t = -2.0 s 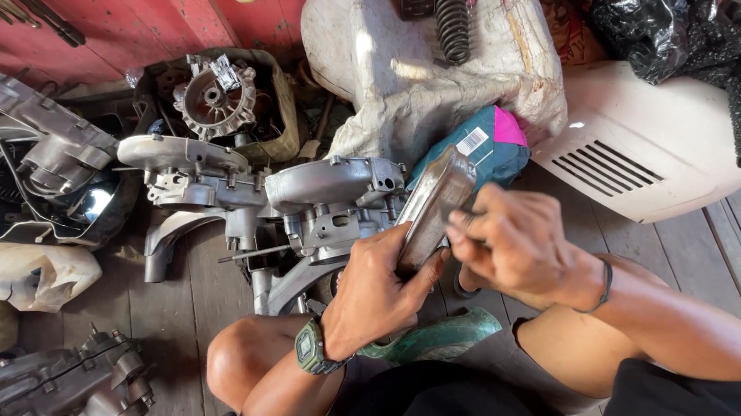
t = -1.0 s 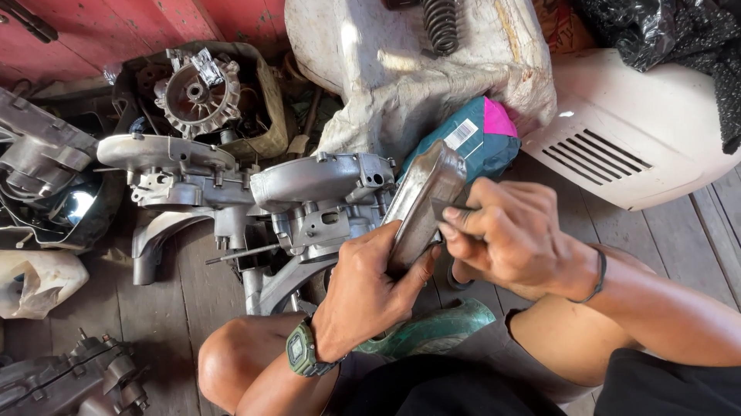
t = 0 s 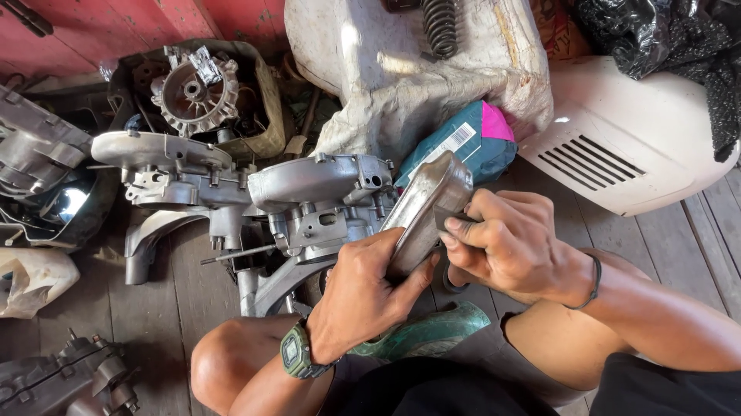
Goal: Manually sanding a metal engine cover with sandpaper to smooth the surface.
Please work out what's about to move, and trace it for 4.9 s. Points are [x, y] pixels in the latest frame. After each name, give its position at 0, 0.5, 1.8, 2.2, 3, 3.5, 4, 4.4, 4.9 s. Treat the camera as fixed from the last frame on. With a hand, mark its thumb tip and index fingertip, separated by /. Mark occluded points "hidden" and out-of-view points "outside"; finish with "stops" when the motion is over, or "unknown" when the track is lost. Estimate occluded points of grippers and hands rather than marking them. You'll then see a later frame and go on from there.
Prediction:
silver metal engine cover: [425, 213] [426, 213] [426, 218] [429, 220] [430, 232] [415, 221] [428, 207] [496, 209] [511, 238]
small dark folded sandpaper: [448, 217] [445, 218] [441, 226] [456, 224] [460, 228] [457, 207] [492, 184] [596, 198] [623, 248]
left hand: [426, 267]/[411, 258] [428, 266]/[411, 262] [427, 273]/[419, 267] [429, 277]/[420, 266] [427, 276]/[430, 263] [418, 270]/[417, 263] [432, 244]/[428, 192] [474, 243]/[483, 189] [489, 273]/[506, 221]
right hand: [443, 229]/[460, 229] [443, 227]/[456, 225] [439, 233]/[454, 237] [446, 230]/[460, 234] [453, 222]/[467, 228] [454, 206]/[472, 198] [502, 191]/[506, 180] [591, 217]/[606, 197] [609, 263]/[626, 254]

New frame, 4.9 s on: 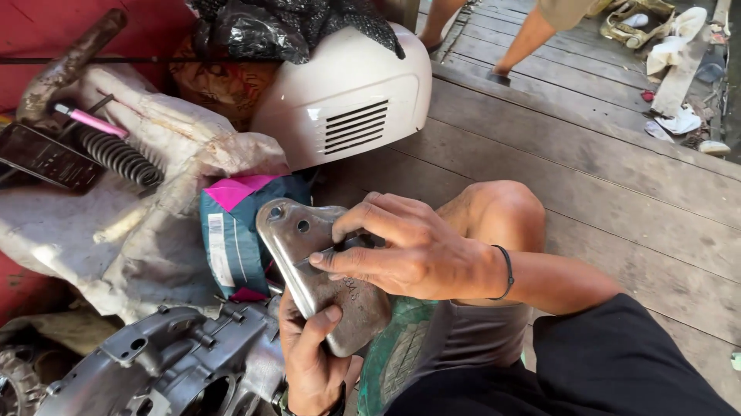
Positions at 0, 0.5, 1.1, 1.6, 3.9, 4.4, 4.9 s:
silver metal engine cover: [325, 275] [322, 286] [330, 292] [331, 294] [353, 330] [338, 334] [302, 340]
small dark folded sandpaper: [322, 254] [325, 272] [318, 279] [309, 278] hidden hidden hidden
left hand: [332, 317]/[314, 266] [334, 331]/[315, 285] [347, 333]/[330, 292] [351, 338]/[333, 296] [354, 379]/[336, 314] [335, 376]/[322, 309] [300, 383]/[290, 317]
right hand: [333, 266]/[320, 260] [338, 281]/[326, 276] [332, 281]/[325, 275] [322, 285]/[317, 277] [274, 50]/[281, 40] unknown

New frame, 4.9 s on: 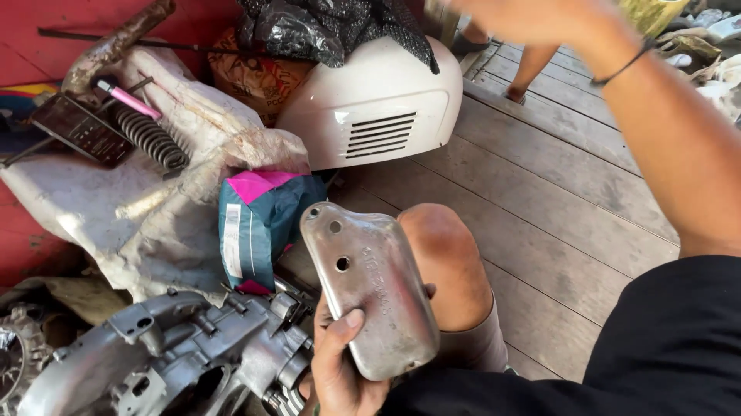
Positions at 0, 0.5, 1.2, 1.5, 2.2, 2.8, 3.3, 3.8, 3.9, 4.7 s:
silver metal engine cover: [370, 287] [363, 218] [384, 228] [369, 234] [366, 241] [375, 248] [368, 248] [373, 232] stops
small dark folded sandpaper: hidden [391, 158] [368, 149] [385, 179] [384, 178] [372, 190] [373, 205] [360, 186] [356, 202] [360, 187]
left hand: [359, 324]/[363, 260] [354, 250]/[351, 209] [372, 253]/[375, 207] [359, 257]/[359, 216] [355, 263]/[352, 225] [366, 277]/[367, 229] [362, 278]/[359, 238] [373, 273]/[373, 223] stops
right hand: [436, 16]/[458, 15] [403, 186]/[389, 139] [387, 167]/[355, 144] [398, 183]/[379, 168] [379, 198]/[397, 166] [388, 204]/[391, 195] [389, 200]/[390, 202] [369, 194]/[374, 192] [369, 201]/[372, 198] [365, 195]/[371, 196]

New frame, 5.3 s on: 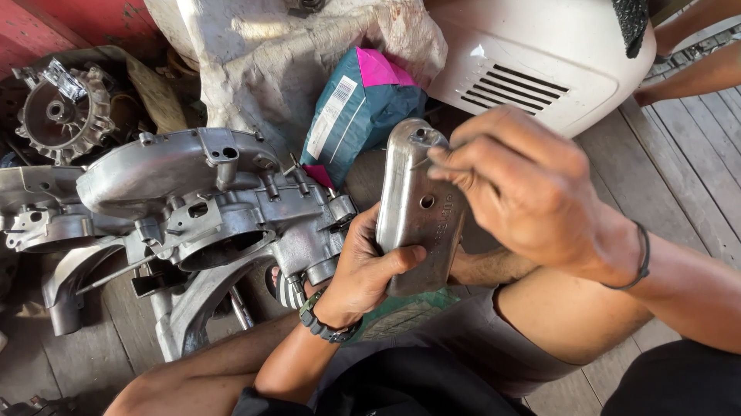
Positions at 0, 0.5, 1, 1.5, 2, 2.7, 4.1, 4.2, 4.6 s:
silver metal engine cover: [424, 210] [420, 210] [420, 210] [420, 206] [407, 199] [400, 197] [394, 194] stops
small dark folded sandpaper: [431, 159] [416, 189] [419, 182] [420, 167] [429, 172] [416, 187] [410, 184] [411, 175] [414, 184]
left hand: [417, 258]/[423, 210] [417, 257]/[423, 208] [416, 256]/[423, 205] [413, 254]/[420, 205] [400, 252]/[401, 198] [394, 248]/[394, 192] [390, 240]/[386, 185] stops
right hand: [434, 177]/[438, 184] [433, 182]/[439, 189] [433, 169]/[439, 182] [427, 167]/[436, 177] [445, 171]/[452, 176] [436, 182]/[441, 186] [429, 185]/[427, 172] [424, 187]/[426, 176] [434, 187]/[426, 183]

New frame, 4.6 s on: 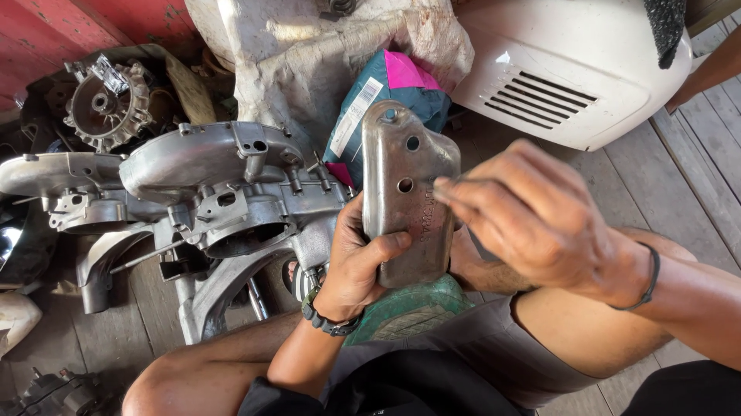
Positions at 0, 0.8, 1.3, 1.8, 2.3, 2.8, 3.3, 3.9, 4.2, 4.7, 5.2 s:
small dark folded sandpaper: [433, 188] [425, 204] [432, 198] [436, 195] [428, 205] [429, 205] [434, 197] [431, 203] [431, 199] [427, 197] [433, 197]
left hand: [403, 243]/[403, 190] [395, 250]/[404, 196] [394, 253]/[404, 197] [392, 254]/[400, 196] [387, 253]/[397, 195] stops
right hand: [452, 192]/[445, 188] [445, 203]/[448, 202] [449, 195]/[453, 199] [448, 208]/[457, 207] [447, 207]/[450, 208] [461, 199]/[444, 199] [458, 192]/[440, 190] [462, 196]/[441, 196] [460, 191]/[441, 191] [458, 197]/[439, 192] [455, 202]/[441, 190]

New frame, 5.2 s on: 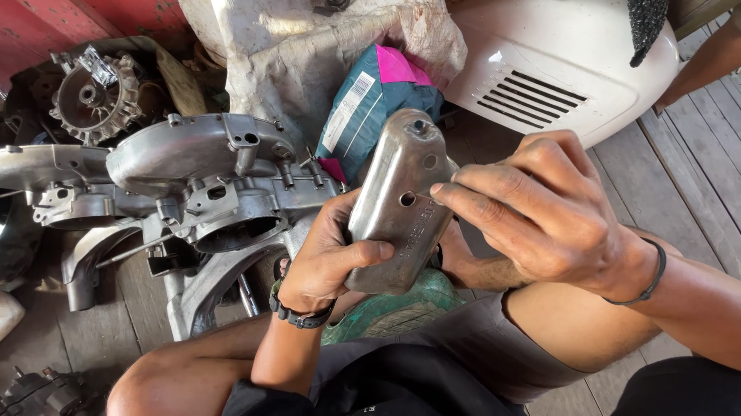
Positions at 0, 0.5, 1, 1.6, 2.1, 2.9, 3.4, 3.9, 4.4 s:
small dark folded sandpaper: [428, 194] [424, 194] [428, 190] [422, 191] [421, 200] [414, 201] stops
left hand: [382, 255]/[399, 199] [381, 251]/[395, 194] [383, 253]/[397, 194] [379, 249]/[389, 193] [377, 251]/[386, 196] [376, 253]/[387, 197] [379, 250]/[391, 195] [379, 249]/[392, 192] [377, 242]/[387, 188]
right hand: [450, 200]/[436, 187] [451, 196]/[433, 186] [459, 187]/[435, 182] [443, 198]/[433, 190] [437, 204]/[432, 196] [445, 203]/[432, 196] [436, 210]/[438, 204] [433, 208]/[436, 201] [432, 206]/[428, 201]

